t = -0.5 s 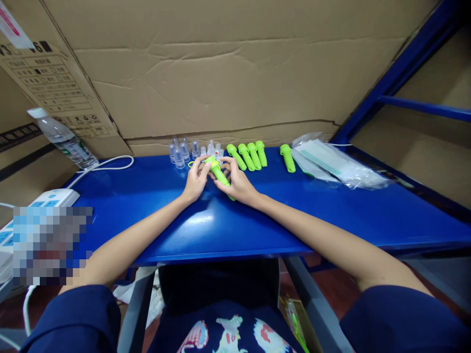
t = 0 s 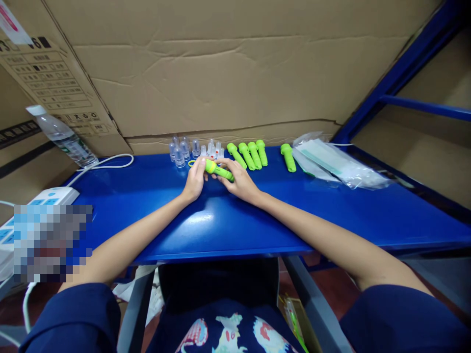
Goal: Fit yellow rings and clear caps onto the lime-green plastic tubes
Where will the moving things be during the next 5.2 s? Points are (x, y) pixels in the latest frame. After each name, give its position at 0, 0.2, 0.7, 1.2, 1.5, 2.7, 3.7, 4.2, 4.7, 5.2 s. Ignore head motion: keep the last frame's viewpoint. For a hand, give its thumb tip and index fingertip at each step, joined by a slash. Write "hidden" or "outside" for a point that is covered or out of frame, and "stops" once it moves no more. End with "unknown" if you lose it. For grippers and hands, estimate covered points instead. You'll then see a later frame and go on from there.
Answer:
yellow ring: (210, 167) (209, 165) (218, 157) (216, 160) (217, 163) stops
left hand: (205, 158)/(213, 162) (203, 157)/(212, 162) (217, 164)/(212, 164) (219, 166)/(212, 164) (221, 169)/(217, 160) (219, 174)/(215, 166) stops
right hand: (220, 177)/(212, 165) (219, 175)/(212, 161) (225, 161)/(216, 166) (221, 168)/(214, 161) (225, 168)/(217, 159) (225, 171)/(218, 162) (226, 168)/(223, 168) stops

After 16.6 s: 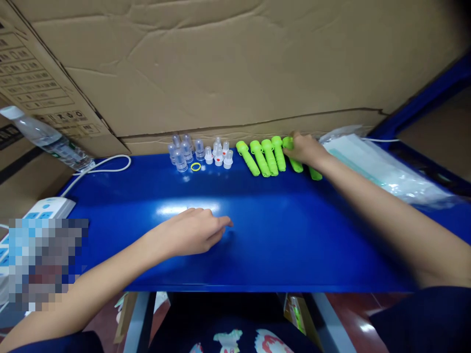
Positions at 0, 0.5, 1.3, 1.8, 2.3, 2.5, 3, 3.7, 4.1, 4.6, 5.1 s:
lime-green plastic tube: (313, 169) (313, 169) (311, 147) (241, 193) (237, 202) (237, 204) (235, 208) stops
yellow ring: (196, 167) (196, 167) (212, 160) (221, 156) (215, 169) (215, 168) (215, 173) (216, 177) (222, 174) stops
left hand: (218, 230)/(226, 227) (192, 174)/(201, 172) (197, 166)/(199, 164) (219, 154)/(219, 151) (217, 164)/(217, 162) (213, 165)/(214, 160) (214, 173)/(218, 165) (218, 174)/(225, 170) (223, 173)/(226, 169) (226, 180)/(220, 165) (227, 174)/(218, 172)
right hand: (281, 150)/(291, 140) (317, 122)/(325, 121) (292, 140)/(310, 134) (230, 182)/(232, 161) (223, 189)/(223, 172) (223, 189)/(223, 174) (222, 195)/(218, 176) (221, 195)/(223, 173) stops

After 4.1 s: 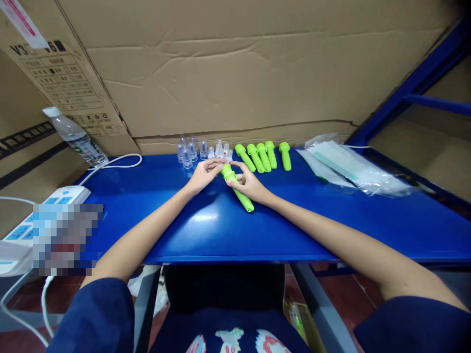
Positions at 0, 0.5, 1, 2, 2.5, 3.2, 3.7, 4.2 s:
left hand: (225, 166)/(228, 164) (228, 170)/(223, 161) (229, 166)/(222, 164) (227, 172)/(230, 172) stops

